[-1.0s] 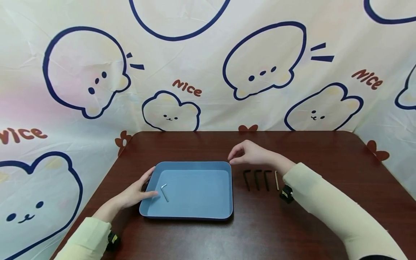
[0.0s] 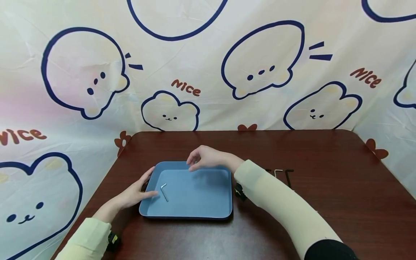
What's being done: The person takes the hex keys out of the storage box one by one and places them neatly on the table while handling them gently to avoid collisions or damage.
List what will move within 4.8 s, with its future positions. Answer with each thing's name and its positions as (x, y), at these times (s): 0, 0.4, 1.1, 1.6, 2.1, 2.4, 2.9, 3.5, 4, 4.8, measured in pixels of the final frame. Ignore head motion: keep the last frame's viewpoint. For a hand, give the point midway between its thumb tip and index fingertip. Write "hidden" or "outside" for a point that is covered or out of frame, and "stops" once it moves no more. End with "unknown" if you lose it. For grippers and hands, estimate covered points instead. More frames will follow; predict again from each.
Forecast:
silver hex key: (163, 192) (163, 192) (163, 192) (163, 192) (163, 192) (164, 196) (167, 195) (171, 192) (171, 191) (173, 188)
right hand: (184, 169) (175, 176) (167, 181) (165, 184) (161, 187) (163, 188) (167, 186) (167, 185) (169, 184) (170, 179)

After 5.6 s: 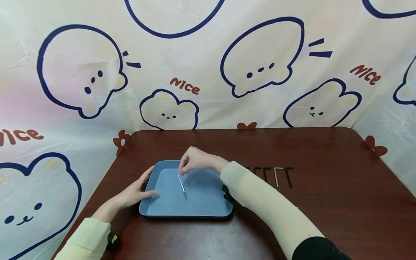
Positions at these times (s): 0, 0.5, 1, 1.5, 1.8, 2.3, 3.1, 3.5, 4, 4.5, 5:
silver hex key: (181, 182) (189, 174) (207, 167) (224, 168) (234, 169) (251, 168) (280, 166) (293, 164) (303, 170) (302, 174) (302, 176)
right hand: (175, 173) (184, 165) (203, 158) (219, 158) (230, 159) (246, 159) (277, 157) (290, 156) (300, 162) (299, 167) (295, 169)

